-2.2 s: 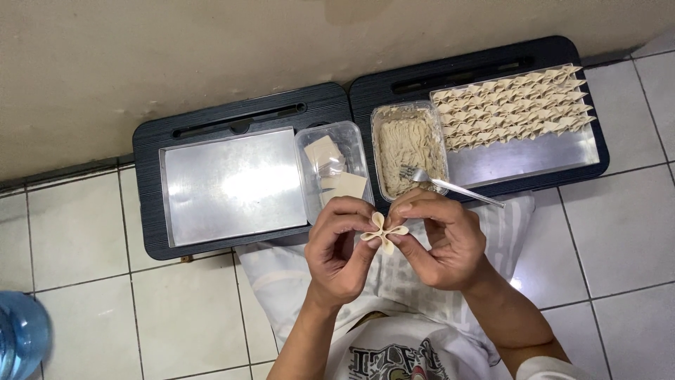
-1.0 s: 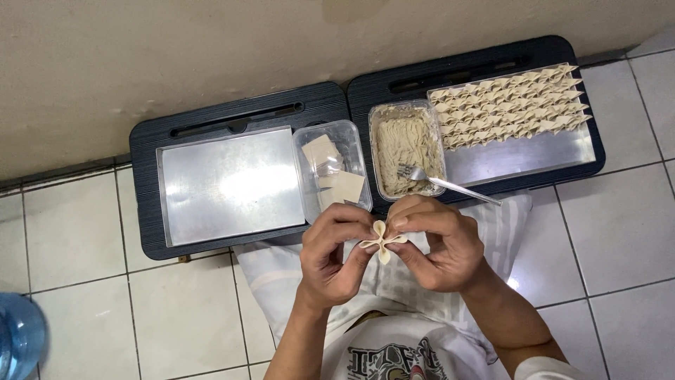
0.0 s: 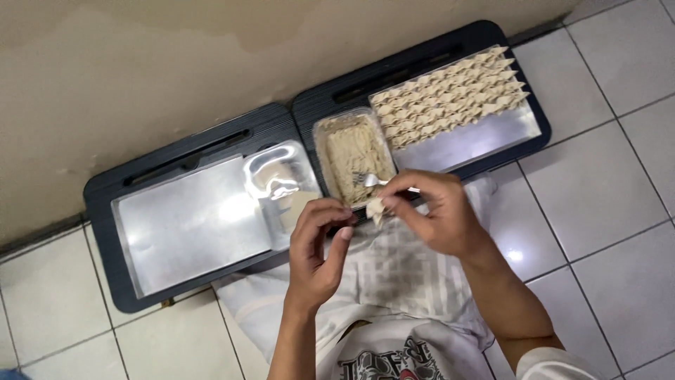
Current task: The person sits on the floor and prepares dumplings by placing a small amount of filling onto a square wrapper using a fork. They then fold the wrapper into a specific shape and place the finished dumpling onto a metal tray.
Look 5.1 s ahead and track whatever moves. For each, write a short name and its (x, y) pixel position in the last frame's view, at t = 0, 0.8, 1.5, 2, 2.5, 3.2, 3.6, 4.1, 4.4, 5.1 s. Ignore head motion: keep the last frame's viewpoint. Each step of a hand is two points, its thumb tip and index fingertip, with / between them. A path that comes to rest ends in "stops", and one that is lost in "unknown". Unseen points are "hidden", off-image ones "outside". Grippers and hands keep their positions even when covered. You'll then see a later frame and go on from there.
folded flower-shaped dumpling: (376, 209) (424, 149) (417, 147) stops
square dumpling wrapper: (304, 203) (304, 203) (304, 203) (304, 203) (304, 203) (315, 196) (316, 197) (313, 201) (311, 208) (324, 206)
left hand: (345, 225)/(351, 215) (364, 217)/(371, 213) (369, 215)/(377, 211) (365, 215)/(373, 212) (339, 223)/(347, 217) (315, 227)/(303, 206) (317, 223)/(309, 205) (324, 219)/(312, 200) (309, 216)/(314, 209) (306, 208)/(339, 208)
right hand: (382, 199)/(380, 197) (425, 151)/(421, 145) (418, 150)/(415, 147) (442, 145)/(443, 136) (491, 159)/(489, 153) (328, 212)/(317, 181) (328, 207)/(311, 183) (328, 199)/(308, 192) (320, 204)/(308, 193) (344, 207)/(330, 204)

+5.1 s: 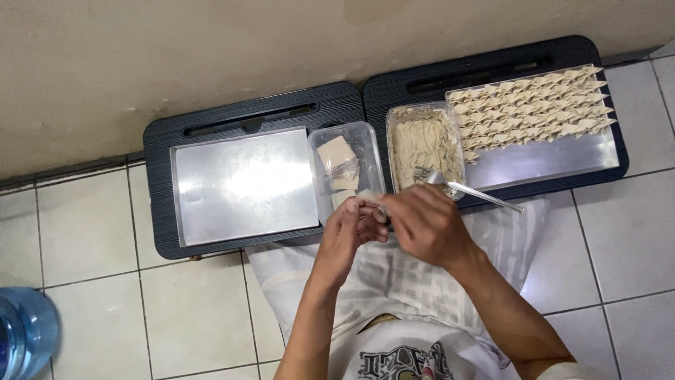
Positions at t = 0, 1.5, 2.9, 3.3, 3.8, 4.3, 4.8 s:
metal fork: (466, 190) (463, 167) (464, 169) (475, 159) (466, 168) (469, 171) (446, 193)
square dumpling wrapper: (370, 201) (382, 203) (381, 197) (376, 198) (378, 201) (375, 201) (385, 204)
left hand: (352, 199)/(382, 205) (376, 201)/(388, 198) (373, 195)/(386, 199) (367, 197)/(381, 200) (371, 199)/(385, 202) (368, 198)/(381, 202) (372, 203)/(388, 209)
right hand: (390, 205)/(378, 200) (474, 178)/(456, 176) (489, 181)/(465, 167) (499, 166)/(476, 160) (479, 177)/(467, 177) (489, 175)/(471, 170) (460, 193)/(441, 186)

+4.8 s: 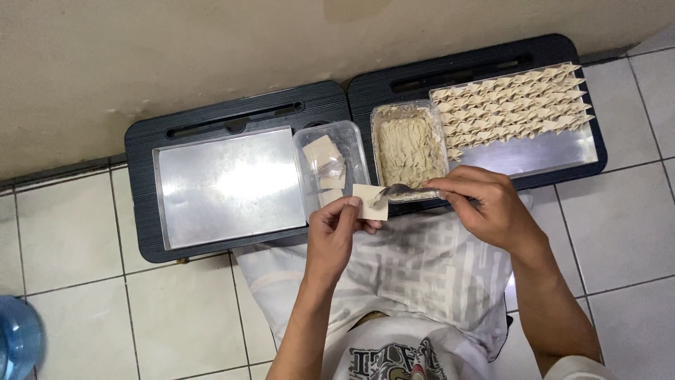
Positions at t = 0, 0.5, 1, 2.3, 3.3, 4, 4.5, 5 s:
metal fork: (430, 190) (427, 190) (427, 196) (436, 199) (435, 194) (435, 192) (441, 196) (443, 199)
left hand: (358, 201)/(374, 207) (355, 204)/(373, 212) (354, 204)/(369, 227) (360, 199)/(360, 226) (365, 200)/(375, 222) (360, 200)/(376, 208) (359, 203)/(381, 208) (362, 203)/(372, 227)
right hand: (444, 189)/(426, 183) (449, 187)/(430, 188) (480, 194)/(434, 190) (495, 208)/(439, 197) (496, 209)/(446, 192) (496, 204)/(447, 189) (510, 197)/(457, 189) (513, 200)/(461, 191)

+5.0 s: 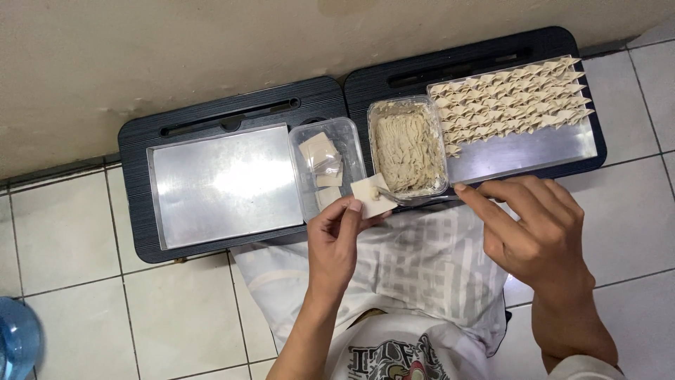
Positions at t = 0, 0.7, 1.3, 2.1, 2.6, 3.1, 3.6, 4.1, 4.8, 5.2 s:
metal fork: (441, 196) (443, 194) (443, 195) (468, 178) (448, 160) (453, 161) (440, 186) (432, 191) (435, 194) (436, 199)
square dumpling wrapper: (373, 196) (370, 196) (372, 198) (365, 193) (358, 196) (358, 196) (366, 195) stops
left hand: (359, 202)/(369, 225) (355, 202)/(377, 205) (359, 204)/(377, 214) (349, 195)/(366, 197) (343, 196)/(357, 193) (343, 196)/(357, 194) (350, 194)/(366, 205) (350, 194)/(367, 209) (350, 196)/(362, 216) (354, 199)/(368, 205)
right hand: (512, 197)/(459, 188) (511, 197)/(460, 188) (518, 208)/(461, 189) (524, 184)/(477, 173) (461, 162)/(448, 162) (467, 164)/(457, 164) (461, 186)/(447, 180) (468, 187)/(442, 186) (485, 190)/(449, 187) (491, 197)/(447, 196)

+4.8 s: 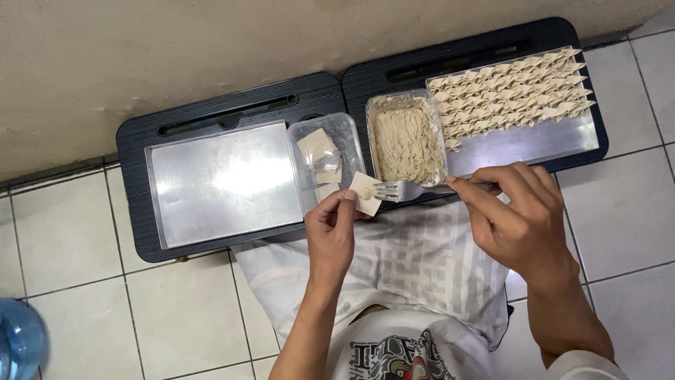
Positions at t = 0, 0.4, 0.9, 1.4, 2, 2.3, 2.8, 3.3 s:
left hand: (350, 193)/(362, 212) (354, 195)/(368, 201) (353, 195)/(369, 204) (352, 193)/(370, 202) (352, 195)/(372, 202) (351, 194)/(372, 202) (350, 197)/(368, 208) (355, 203)/(367, 219)
right hand: (487, 184)/(450, 182) (492, 191)/(448, 191) (503, 207)/(447, 195) (496, 197)/(452, 187) (499, 202)/(448, 184) (496, 195)/(446, 182) (501, 196)/(451, 185) (516, 204)/(456, 189)

